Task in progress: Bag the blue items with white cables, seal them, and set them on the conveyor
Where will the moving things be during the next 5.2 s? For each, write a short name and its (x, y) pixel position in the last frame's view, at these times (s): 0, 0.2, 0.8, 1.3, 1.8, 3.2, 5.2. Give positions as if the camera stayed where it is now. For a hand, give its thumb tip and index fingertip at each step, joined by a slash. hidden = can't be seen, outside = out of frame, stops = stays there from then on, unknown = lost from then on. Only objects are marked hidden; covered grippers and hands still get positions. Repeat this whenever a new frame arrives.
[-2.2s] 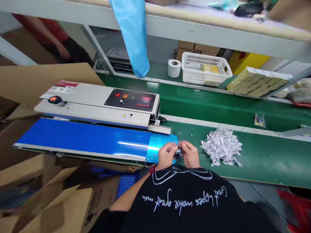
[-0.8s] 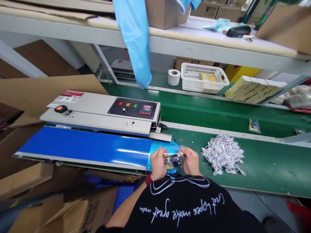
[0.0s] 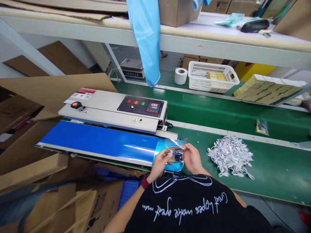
clear bag with blue item and yellow card: (176, 155) (175, 156) (160, 148) (138, 143) (112, 138) hidden hidden
clear bag with blue item and yellow card: (262, 127) (262, 127) (262, 127) (262, 127) (262, 127) hidden (278, 106)
left hand: (172, 154)/(172, 150) (172, 154)/(171, 152) (156, 147)/(154, 148) (130, 143)/(128, 143) (96, 151)/(91, 152) (91, 156)/(92, 156) (242, 115)/(241, 116)
right hand: (186, 144)/(187, 149) (186, 143)/(185, 148) (184, 145)/(182, 145) (187, 147)/(184, 147) (187, 148)/(185, 148) (190, 147)/(188, 147) (226, 141)/(224, 142)

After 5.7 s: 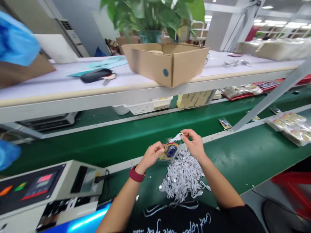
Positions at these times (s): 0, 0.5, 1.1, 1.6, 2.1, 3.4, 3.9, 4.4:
clear bag with blue item and yellow card: (170, 151) (130, 213) outside outside outside outside outside hidden
coiled white cable: (176, 138) (137, 194) (117, 231) outside outside outside outside hidden
left hand: (165, 149)/(161, 153) (137, 184)/(134, 189) outside/(129, 216) outside/(114, 228) outside outside outside unknown
right hand: (182, 135)/(181, 132) (146, 212)/(137, 191) outside/(123, 222) outside/(130, 215) outside outside outside outside

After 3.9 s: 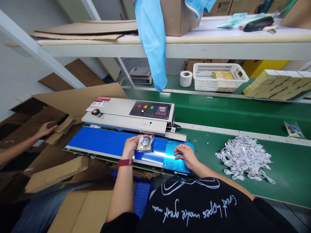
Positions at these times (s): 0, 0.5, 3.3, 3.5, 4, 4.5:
clear bag with blue item and yellow card: (294, 130) hidden (212, 125) (213, 131) (211, 141) (210, 148)
coiled white cable: hidden hidden (260, 139) (292, 121) (245, 129) (214, 152)
right hand: (176, 146)/(177, 149) (183, 147)/(182, 150) (271, 130)/(261, 131) (306, 121)/(300, 118) (251, 127)/(248, 128) (224, 152)/(215, 145)

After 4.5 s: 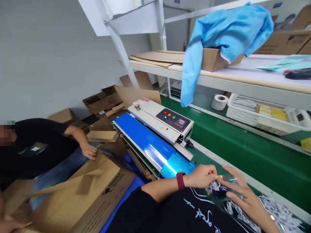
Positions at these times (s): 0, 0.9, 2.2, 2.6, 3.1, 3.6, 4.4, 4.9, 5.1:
clear bag with blue item and yellow card: (221, 188) (191, 169) (173, 164) (173, 160) (175, 165) (177, 165) (176, 165) (175, 164) (174, 160)
coiled white cable: (214, 186) (186, 169) (171, 164) (170, 159) hidden hidden hidden (172, 164) (172, 159)
left hand: (217, 177)/(216, 180) (188, 161)/(192, 164) (173, 152)/(171, 154) (175, 150)/(175, 154) (178, 163)/(179, 161) (178, 162)/(179, 160) (178, 161)/(179, 160) (174, 154)/(174, 158) (175, 151)/(174, 154)
right hand: (225, 193)/(218, 181) (203, 171)/(203, 174) (185, 159)/(185, 163) (183, 158)/(183, 160) (182, 161)/(182, 161) (181, 165)/(183, 161) (181, 166)/(183, 163) (185, 162)/(184, 165) (185, 160)/(184, 162)

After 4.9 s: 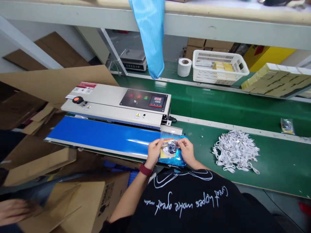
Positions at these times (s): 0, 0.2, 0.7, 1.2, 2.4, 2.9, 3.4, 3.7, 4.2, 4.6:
clear bag with blue item and yellow card: (170, 148) (167, 145) (153, 139) (128, 133) hidden hidden hidden hidden hidden hidden
clear bag with blue item and yellow card: (287, 126) (287, 126) (287, 126) (287, 126) (287, 126) (280, 116) (294, 112) (310, 120) (282, 122) (264, 129)
coiled white cable: (166, 150) (164, 145) (150, 138) hidden hidden hidden hidden hidden hidden hidden
coiled white cable: hidden hidden hidden hidden hidden hidden (289, 138) (301, 125) (262, 121) (247, 127)
left hand: (164, 139)/(165, 143) (163, 136)/(163, 139) (153, 131)/(153, 131) (112, 145)/(115, 146) (246, 122)/(243, 122) (270, 116)/(267, 117) (269, 112)/(267, 115) (278, 118)/(272, 122) (255, 120)/(246, 125) (248, 123)/(237, 127)
right hand: (178, 140)/(178, 144) (177, 138)/(177, 142) (162, 133)/(164, 136) (165, 145)/(165, 147) unknown

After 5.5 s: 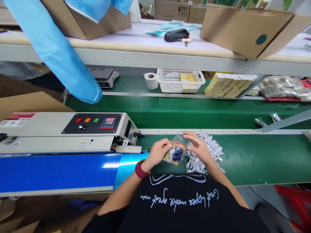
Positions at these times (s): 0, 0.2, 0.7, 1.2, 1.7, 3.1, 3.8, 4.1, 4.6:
clear bag with blue item and yellow card: (175, 153) (167, 154) (142, 173) (124, 181) (112, 191) (109, 179) (98, 172) (83, 170) (47, 171)
coiled white cable: (172, 153) (165, 153) (146, 168) (132, 175) (125, 181) hidden hidden hidden hidden
left hand: (173, 145)/(170, 149) (165, 146)/(163, 150) (147, 158)/(149, 157) (132, 163)/(136, 164) (123, 168)/(127, 165) (123, 186)/(131, 179) (109, 170)/(115, 169) (92, 170)/(99, 167) (51, 172)/(61, 167)
right hand: (186, 149)/(183, 138) (180, 150)/(180, 144) (160, 159)/(164, 162) (146, 162)/(148, 163) (140, 165)/(138, 166) (135, 160)/(139, 157) (138, 163)/(140, 163) (140, 165)/(142, 165) (151, 165)/(152, 164)

